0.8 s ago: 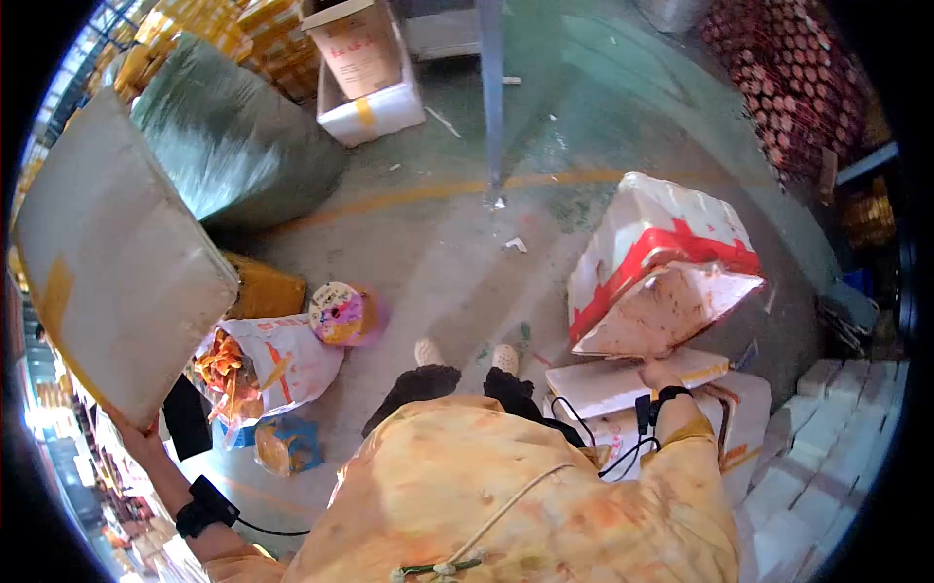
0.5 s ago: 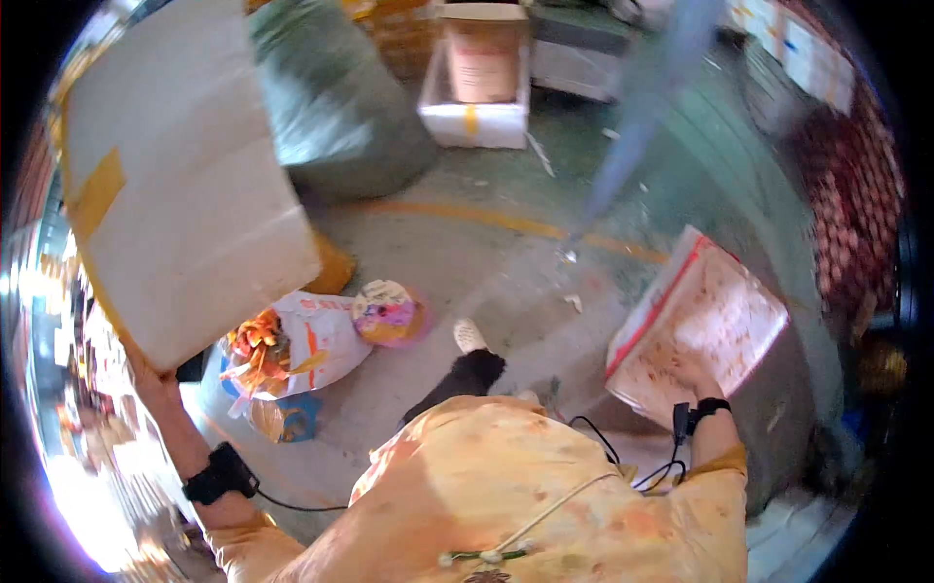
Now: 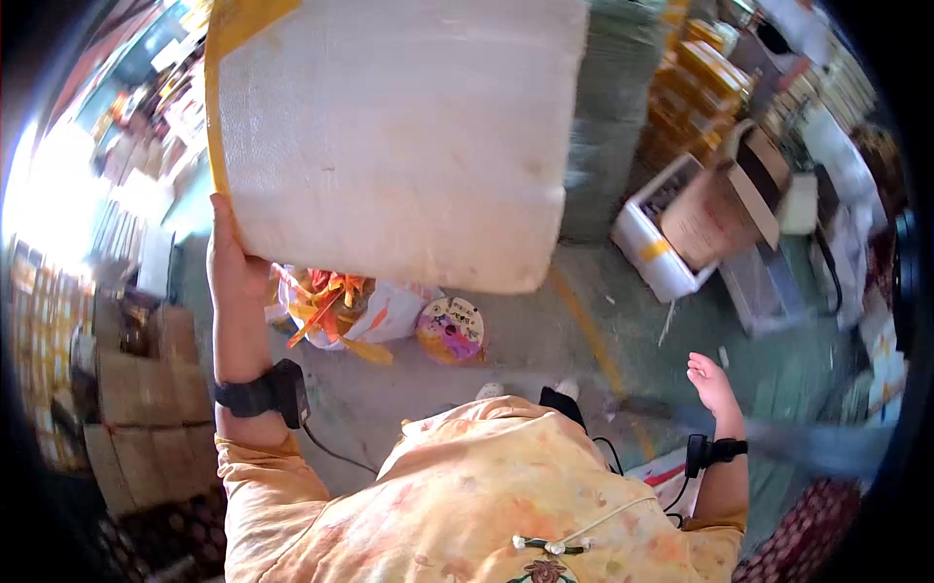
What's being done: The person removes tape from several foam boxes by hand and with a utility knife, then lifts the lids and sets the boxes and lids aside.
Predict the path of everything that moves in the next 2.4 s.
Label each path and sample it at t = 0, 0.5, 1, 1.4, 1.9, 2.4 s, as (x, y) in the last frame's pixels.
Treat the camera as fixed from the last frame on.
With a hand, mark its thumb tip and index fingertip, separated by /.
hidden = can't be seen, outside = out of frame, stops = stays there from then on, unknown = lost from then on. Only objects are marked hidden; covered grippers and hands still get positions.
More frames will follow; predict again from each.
white foam box with yellow tape: (394, 146) (372, 108) (193, 274) (132, 274) (135, 420) (266, 450)
left hand: (212, 198)/(242, 183) (230, 290)/(260, 268) (198, 480)/(190, 421) (214, 457)/(214, 446) outside/(329, 582) (350, 491)/(383, 515)
right hand: (689, 373)/(691, 357) (631, 163)/(617, 153) (498, 129)/(483, 124) (441, 104)/(433, 105) (376, 126)/(379, 126) (324, 190)/(320, 187)

